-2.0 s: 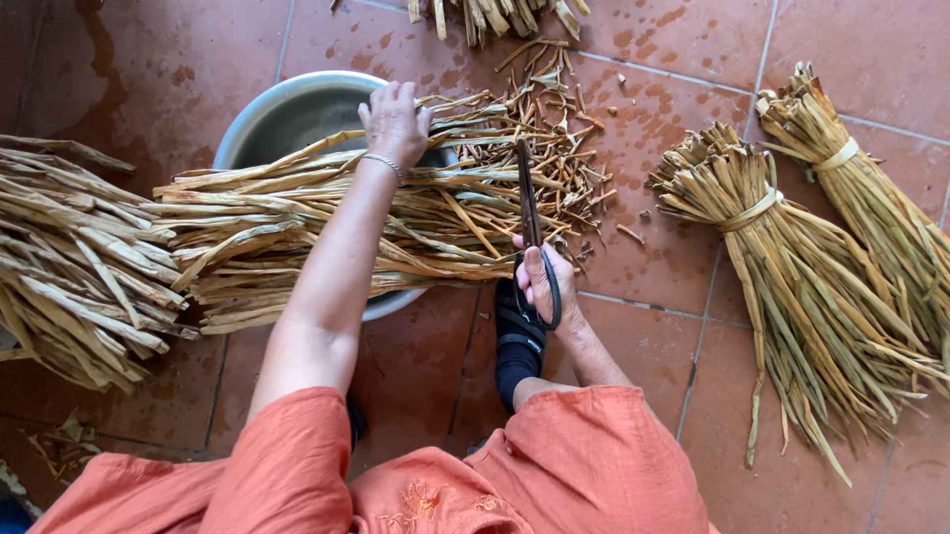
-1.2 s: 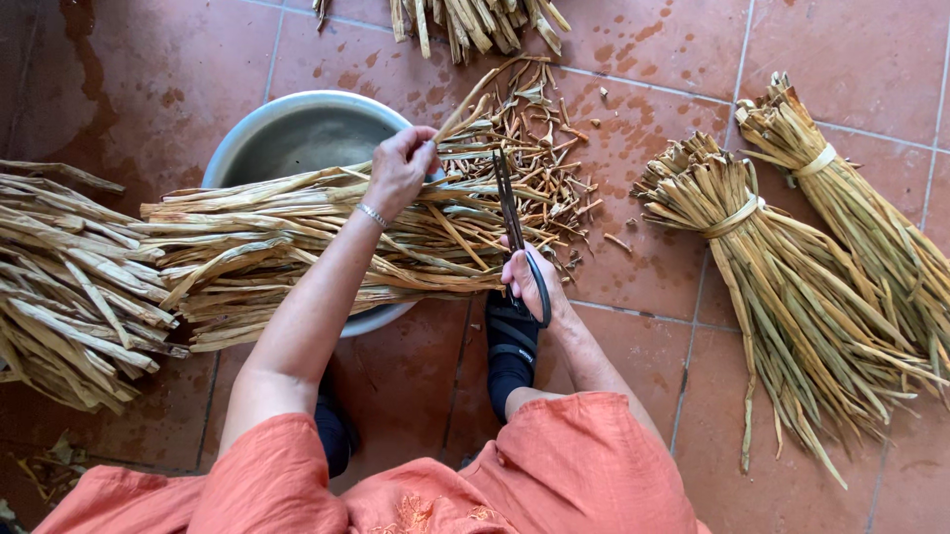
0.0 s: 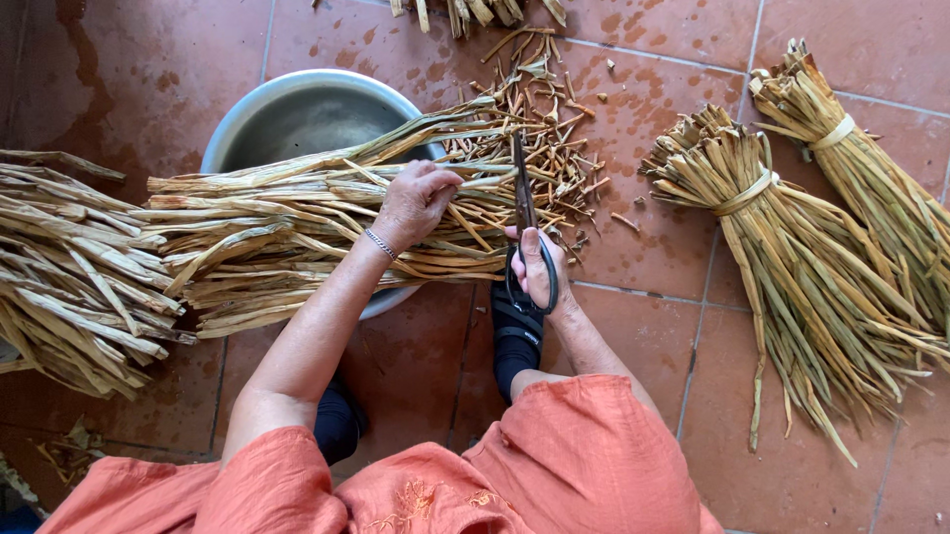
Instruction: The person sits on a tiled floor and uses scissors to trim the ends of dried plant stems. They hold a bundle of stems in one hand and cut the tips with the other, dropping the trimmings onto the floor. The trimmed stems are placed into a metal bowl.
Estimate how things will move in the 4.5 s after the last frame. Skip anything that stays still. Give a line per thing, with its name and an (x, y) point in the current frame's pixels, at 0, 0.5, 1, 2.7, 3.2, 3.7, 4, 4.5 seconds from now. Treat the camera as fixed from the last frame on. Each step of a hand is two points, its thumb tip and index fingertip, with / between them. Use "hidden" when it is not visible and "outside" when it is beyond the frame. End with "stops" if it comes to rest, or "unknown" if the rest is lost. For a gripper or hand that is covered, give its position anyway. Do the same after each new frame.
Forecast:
black-handled scissors: (527, 223) (534, 225) (530, 225) (518, 218) (519, 217) (517, 225) (519, 226) (518, 204)
left hand: (456, 188)/(459, 181) (443, 120)/(435, 109) (425, 108)/(421, 104) unknown
right hand: (532, 231)/(509, 234) (536, 234)/(515, 234) (522, 243)/(516, 224) (525, 224)/(502, 222) (519, 222)/(504, 232) (519, 225)/(502, 244) (521, 232)/(503, 241) (518, 218)/(503, 213)

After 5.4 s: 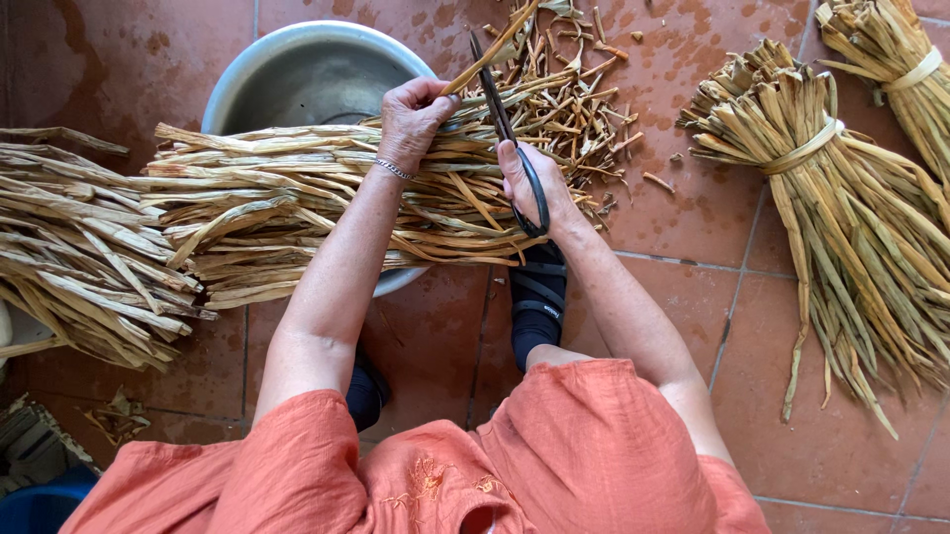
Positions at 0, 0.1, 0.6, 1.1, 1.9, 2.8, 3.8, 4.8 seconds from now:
black-handled scissors: (506, 136) (505, 138) (549, 118) (555, 162) (553, 170) (549, 181) (558, 147) (585, 136)
left hand: (456, 99)/(456, 88) (455, 98)/(455, 86) (459, 102)/(458, 89) (447, 93)/(448, 85) (442, 78)/(426, 53) (471, 89)/(474, 82) (479, 107)/(484, 104) (478, 114)/(483, 108)
right hand: (505, 147)/(498, 168) (503, 146)/(499, 171) (550, 135)/(530, 122) (559, 173)/(531, 173) (561, 171)/(532, 190) (549, 196)/(531, 193) (530, 177)/(568, 143) (597, 146)/(562, 148)

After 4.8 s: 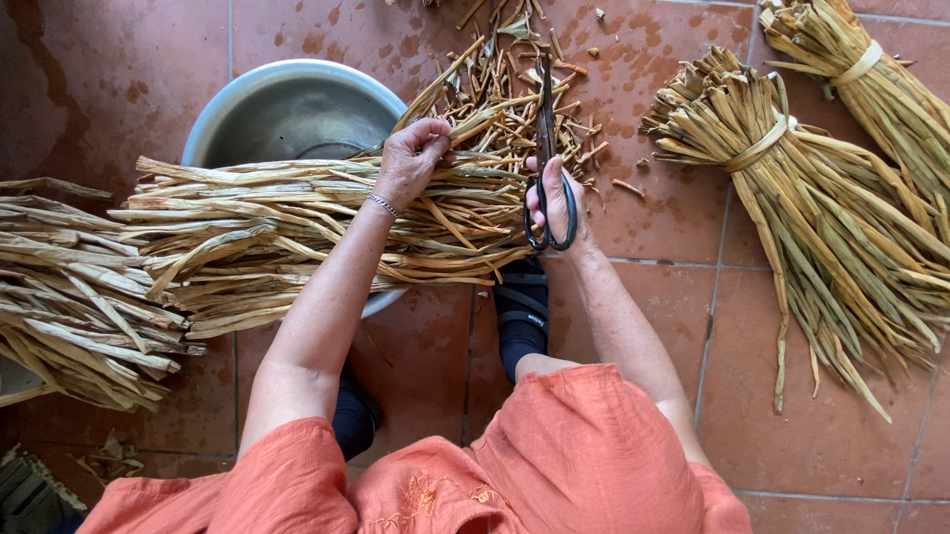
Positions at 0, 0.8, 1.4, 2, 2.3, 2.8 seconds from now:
black-handled scissors: (546, 151) (589, 195) (589, 196) (587, 200) (577, 194) (530, 217)
loose bundle of dried stems: (330, 228) (330, 228) (297, 227) (305, 208) (318, 212) (326, 206)
left hand: (446, 139)/(450, 133) (318, 147)/(303, 116) (357, 245)/(366, 189) (376, 228)/(335, 139) (403, 238)/(360, 112) (398, 177)/(361, 96)
right hand: (558, 160)/(528, 164) (569, 221)/(594, 202) (574, 225)/(605, 199) (574, 229)/(603, 200) (576, 225)/(592, 196) (546, 259)/(537, 265)

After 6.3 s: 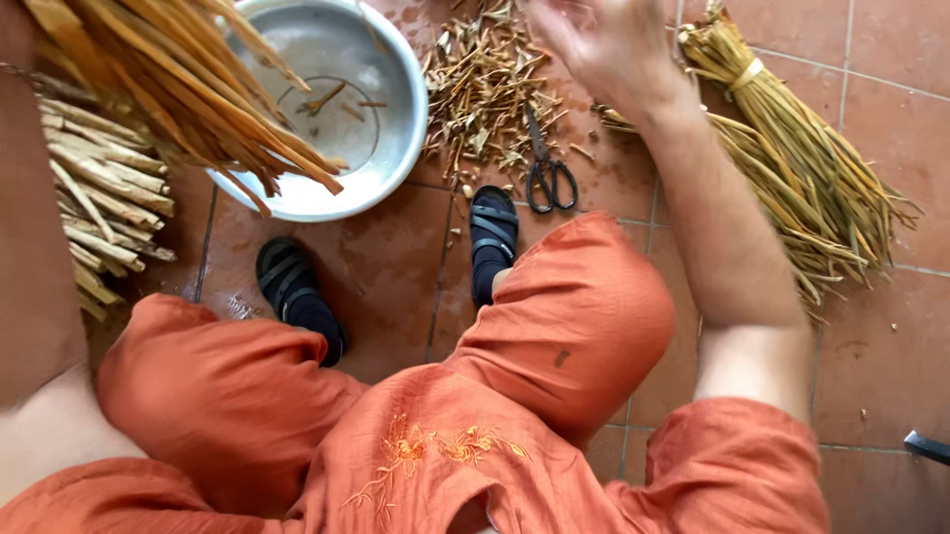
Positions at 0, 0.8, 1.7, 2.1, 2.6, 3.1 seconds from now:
black-handled scissors: (542, 154) (542, 154) (542, 154) (542, 154) (546, 157) (543, 181)
loose bundle of dried stems: (126, 52) outside outside outside outside outside
left hand: (374, 41)/(369, 23) outside outside (152, 13)/(153, 13) outside outside

